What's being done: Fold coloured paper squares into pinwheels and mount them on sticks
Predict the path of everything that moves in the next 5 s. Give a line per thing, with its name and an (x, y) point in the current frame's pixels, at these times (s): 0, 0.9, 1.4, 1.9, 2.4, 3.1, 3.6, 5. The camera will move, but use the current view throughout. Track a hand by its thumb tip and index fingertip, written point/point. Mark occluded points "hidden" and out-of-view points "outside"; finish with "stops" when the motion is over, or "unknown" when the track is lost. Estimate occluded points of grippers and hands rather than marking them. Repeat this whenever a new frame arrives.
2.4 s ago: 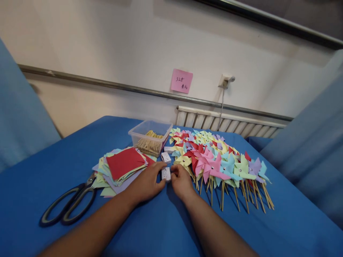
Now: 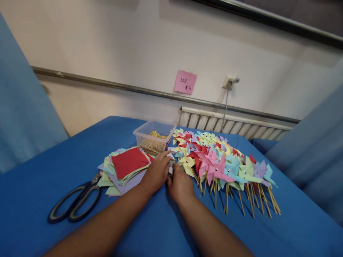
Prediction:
red paper square for a pinwheel: (129, 162) (135, 156) (136, 157) (135, 156) (133, 155) (136, 156) (138, 155) (172, 173)
left hand: (170, 164)/(176, 160) (146, 166)/(142, 164) (144, 166)/(139, 165) unknown
right hand: (170, 177)/(172, 166) (161, 192)/(158, 190) (159, 195)/(157, 192) (159, 194)/(157, 192) (159, 194)/(157, 192) (159, 195)/(157, 191) (159, 193)/(157, 191) (174, 168)/(174, 164)

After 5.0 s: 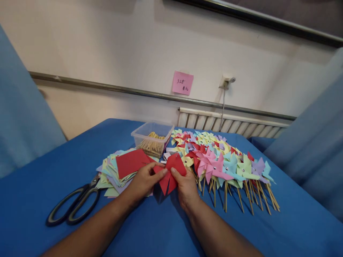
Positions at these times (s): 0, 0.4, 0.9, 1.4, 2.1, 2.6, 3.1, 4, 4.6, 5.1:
red paper square for a pinwheel: (169, 173) (166, 172) (165, 170) (164, 169) (164, 169) (163, 168) (164, 168) (161, 169) (156, 165) (154, 162)
left hand: (167, 168)/(165, 169) (166, 169)/(161, 169) (164, 165)/(153, 176) (163, 165)/(161, 165) (163, 164)/(161, 168) (163, 164)/(160, 168) (163, 163)/(152, 172) (156, 158)/(161, 161) (157, 164)/(157, 163) (152, 161)/(153, 159)
right hand: (172, 168)/(172, 164) (172, 168)/(169, 166) (172, 168)/(169, 172) (172, 167)/(170, 176) (171, 168)/(169, 175) (170, 169)/(171, 177) (170, 168)/(169, 174) (171, 169)/(171, 178) (178, 165)/(178, 164) (165, 181)/(165, 166)

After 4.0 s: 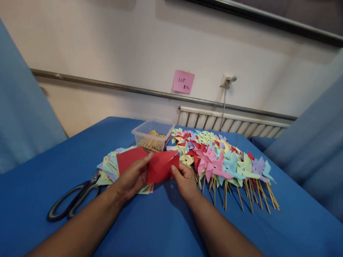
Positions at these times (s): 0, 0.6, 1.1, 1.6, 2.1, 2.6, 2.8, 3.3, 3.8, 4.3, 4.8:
red paper square for a pinwheel: (161, 166) (157, 163) (154, 159) (157, 162) (159, 163) (161, 164) (161, 164) (161, 164) (166, 174) (170, 169) (168, 171)
left hand: (156, 156)/(162, 159) (157, 161)/(157, 160) (153, 159)/(153, 157) (158, 161)/(157, 160) (160, 162)/(159, 163) (165, 166)/(165, 163) (167, 170)/(166, 164) (167, 169)/(164, 169) (169, 174)/(168, 169) (167, 167)/(166, 165) (171, 173)/(171, 174)
right hand: (172, 166)/(171, 176) (179, 163)/(178, 162) (166, 178)/(165, 164) (164, 181)/(157, 171) (163, 175)/(162, 176) (166, 171)/(167, 176) (167, 171)/(167, 177) (166, 172)/(168, 177) (168, 171)/(171, 166) (173, 167)/(174, 163) (169, 169)/(173, 166)

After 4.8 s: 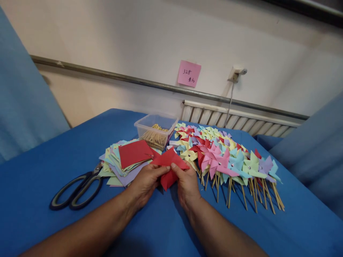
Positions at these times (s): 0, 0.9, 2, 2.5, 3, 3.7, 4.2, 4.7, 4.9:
red paper square for a pinwheel: (170, 166) (163, 159) (165, 160) (164, 160) (167, 178) (172, 169) (159, 156) (165, 162) (166, 163)
left hand: (173, 167)/(173, 168) (162, 159)/(159, 167) (170, 165)/(164, 171) (168, 163)/(165, 169) unknown
right hand: (172, 164)/(175, 161) (164, 174)/(162, 170) (168, 166)/(172, 173) (174, 162)/(177, 162) (168, 176)/(168, 166) (173, 163)/(177, 157) (172, 166)/(177, 155) (167, 169)/(168, 172) (168, 167)/(172, 172)

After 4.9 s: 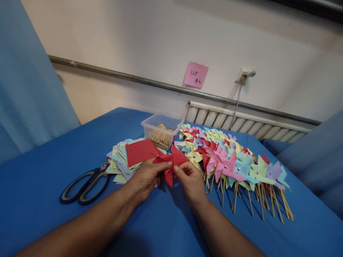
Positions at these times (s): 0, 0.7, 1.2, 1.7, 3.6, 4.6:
red paper square for a pinwheel: (172, 163) (173, 163) (171, 164) (172, 177) hidden (168, 162)
left hand: (175, 163)/(173, 163) (176, 165)/(175, 165) (174, 163)/(172, 166) (175, 176)/(173, 167) unknown
right hand: (175, 166)/(178, 172) (173, 168)/(180, 174) (174, 168)/(177, 172) (176, 172)/(177, 166) (181, 165)/(186, 153) (172, 172)/(171, 172)

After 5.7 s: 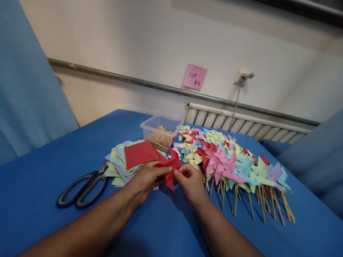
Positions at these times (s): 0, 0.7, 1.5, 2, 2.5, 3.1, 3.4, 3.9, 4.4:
red paper square for a pinwheel: (171, 166) (169, 161) (174, 168) (171, 173) (158, 153) (157, 155) (158, 156) (160, 157) (160, 158)
left hand: (175, 168)/(171, 169) (170, 162)/(169, 160) (176, 169)/(174, 168) (174, 174)/(167, 177) (160, 153)/(155, 155) (159, 153)/(155, 156) (160, 154)/(156, 158) (162, 155)/(158, 160) (163, 155)/(158, 161)
right hand: (174, 170)/(179, 177) (182, 163)/(181, 161) (176, 168)/(178, 173) (169, 174)/(175, 177) (180, 163)/(177, 168) (175, 167)/(173, 165) (175, 165)/(174, 166) (176, 166)/(175, 167) (178, 166)/(175, 162)

